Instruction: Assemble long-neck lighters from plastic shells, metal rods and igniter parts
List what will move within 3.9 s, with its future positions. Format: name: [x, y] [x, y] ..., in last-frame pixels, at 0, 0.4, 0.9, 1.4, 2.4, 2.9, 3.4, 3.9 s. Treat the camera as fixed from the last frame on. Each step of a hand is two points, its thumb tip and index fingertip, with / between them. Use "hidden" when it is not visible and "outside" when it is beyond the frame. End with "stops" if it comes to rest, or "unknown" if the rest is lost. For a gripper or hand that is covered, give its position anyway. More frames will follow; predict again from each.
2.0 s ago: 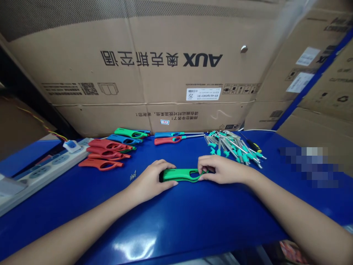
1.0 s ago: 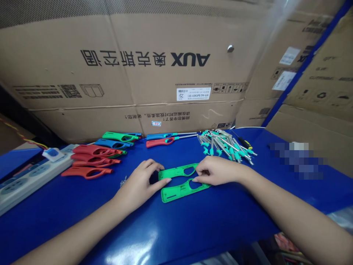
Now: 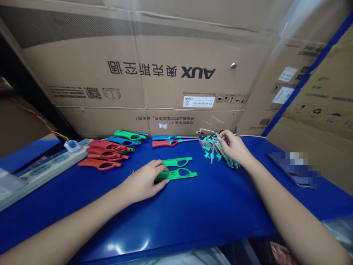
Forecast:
metal rod with teal tip and white wire: [223, 138] [197, 157] [194, 162] [188, 165] [195, 178] [197, 184] [197, 180] [197, 179]
left hand: [168, 179]/[169, 175] [167, 179]/[166, 173] [171, 177]/[174, 165] [174, 180]/[179, 166] [170, 171]/[172, 170] [168, 175]/[172, 173] stops
right hand: [217, 138]/[219, 140] [198, 160]/[188, 153] [194, 165]/[185, 160] [196, 169]/[182, 166] [192, 181]/[193, 181] [194, 185]/[196, 186] [196, 179]/[198, 183] [196, 178]/[202, 184]

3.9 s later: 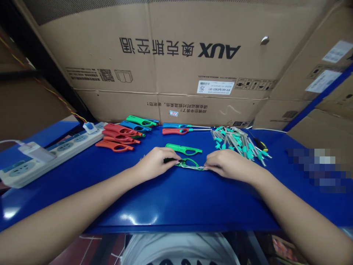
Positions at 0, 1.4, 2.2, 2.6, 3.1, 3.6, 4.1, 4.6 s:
green plastic shell base half: [185, 163] [185, 165] [184, 165] [184, 168] [187, 171] stops
left hand: [179, 162]/[184, 162] [177, 167]/[182, 166] [173, 172]/[182, 165] [177, 173]/[184, 163] [182, 177]/[191, 168] [184, 177]/[191, 171] [183, 177]/[191, 173] [184, 177]/[192, 174]
right hand: [206, 167]/[211, 173] [205, 169]/[210, 174] [205, 168]/[210, 173] [202, 167]/[201, 166] [196, 167]/[197, 169] [199, 169]/[199, 169] [199, 175]/[200, 173] [197, 173]/[201, 172]

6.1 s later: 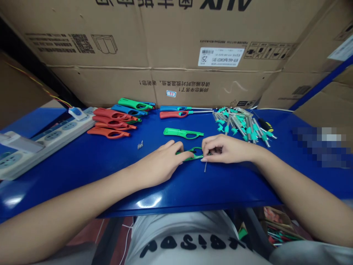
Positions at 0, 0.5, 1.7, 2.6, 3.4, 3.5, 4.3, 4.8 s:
green plastic shell base half: [190, 155] [191, 153] [193, 154] [191, 156] [186, 157] [185, 157] [183, 158] [187, 157]
small teal plastic trigger: hidden hidden [217, 131] [206, 140] [194, 151] [193, 151] [191, 153] [191, 155]
left hand: [182, 161]/[194, 158] [181, 161]/[194, 158] [175, 161]/[195, 157] [183, 160]/[195, 152] [182, 161]/[190, 153] [181, 161]/[189, 153] [181, 163]/[187, 153] [181, 163]/[193, 152]
right hand: [203, 162]/[207, 162] [204, 159]/[201, 157] [217, 134]/[212, 131] [213, 141]/[213, 142] [200, 153]/[199, 155] [199, 153]/[199, 155] [198, 154]/[200, 158] [198, 158]/[199, 158]

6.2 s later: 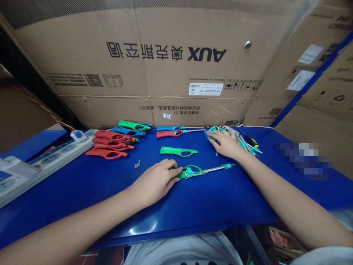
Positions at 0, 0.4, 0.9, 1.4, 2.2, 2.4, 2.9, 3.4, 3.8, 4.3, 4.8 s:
metal rod with teal tip and white wire: [217, 169] [219, 169] [219, 170] [230, 163] stops
small silver igniter part: hidden [205, 138] [200, 144] [189, 171] [189, 173] [188, 172] [182, 161] [183, 165] stops
left hand: [178, 178]/[184, 171] [179, 177]/[184, 170] [181, 176]/[186, 161] [186, 172]/[191, 172] [188, 175]/[190, 179] [189, 174]/[190, 176] [184, 163]/[181, 164] [184, 169]/[181, 167] stops
right hand: [211, 140]/[207, 136] [209, 143]/[207, 143] [203, 147]/[201, 145] [188, 175]/[190, 170] [192, 177]/[191, 172] [191, 177]/[189, 167] [191, 178]/[190, 176] [188, 167]/[192, 166] [190, 169]/[190, 168] stops

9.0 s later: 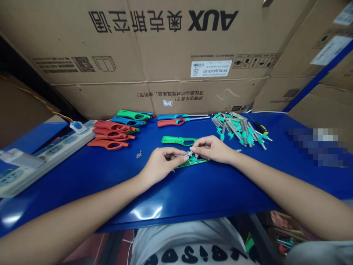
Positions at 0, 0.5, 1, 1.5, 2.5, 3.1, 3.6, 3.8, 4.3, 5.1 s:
metal rod with teal tip and white wire: [237, 151] [237, 151] [237, 151] [237, 151] [237, 151] [234, 151] [231, 152] stops
small silver igniter part: [188, 154] [188, 154] [188, 153] [187, 153] [186, 155] [186, 161] stops
left hand: [189, 158]/[187, 157] [189, 158]/[187, 156] [189, 157]/[188, 155] [188, 156]/[187, 154] [188, 159]/[187, 156] [183, 167]/[181, 163] [181, 165]/[184, 165] stops
right hand: [189, 153]/[193, 155] [190, 156]/[193, 153] [188, 154]/[191, 153] [190, 150]/[193, 154] [188, 154]/[191, 154] [191, 145]/[192, 152] [192, 158]/[189, 160] stops

